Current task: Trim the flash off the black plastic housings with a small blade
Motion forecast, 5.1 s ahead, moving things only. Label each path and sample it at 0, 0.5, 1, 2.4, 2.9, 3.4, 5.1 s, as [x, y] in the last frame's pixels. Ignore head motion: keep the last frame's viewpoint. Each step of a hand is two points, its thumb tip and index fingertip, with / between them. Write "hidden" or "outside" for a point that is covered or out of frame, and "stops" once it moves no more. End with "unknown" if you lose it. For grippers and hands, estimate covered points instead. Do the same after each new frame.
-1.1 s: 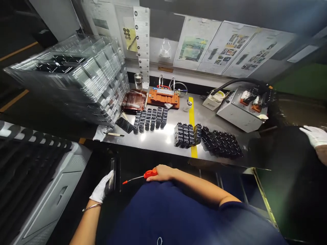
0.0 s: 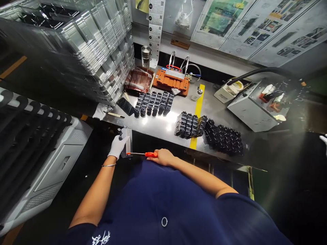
red-handled tool with thin metal shaft: [146, 154] [150, 147] [167, 154] [174, 151] [141, 160] [145, 149] [171, 149]
black plastic housing: [126, 142] [126, 150] [134, 152] [176, 118] stops
black plastic housing: [169, 104] [169, 104] [169, 104] [153, 134] [119, 152] [118, 146] [139, 146]
left hand: [126, 136]/[125, 137] [130, 149]/[127, 144] [144, 143]/[142, 145] [154, 137]/[152, 135] [118, 147]/[120, 150] [118, 148]/[116, 146] [140, 146]/[140, 143]
right hand: [146, 159]/[154, 157] [150, 151]/[157, 152] [168, 158]/[173, 162] [174, 155]/[178, 157] [142, 160]/[151, 160] [144, 154]/[152, 156] [172, 153]/[177, 158]

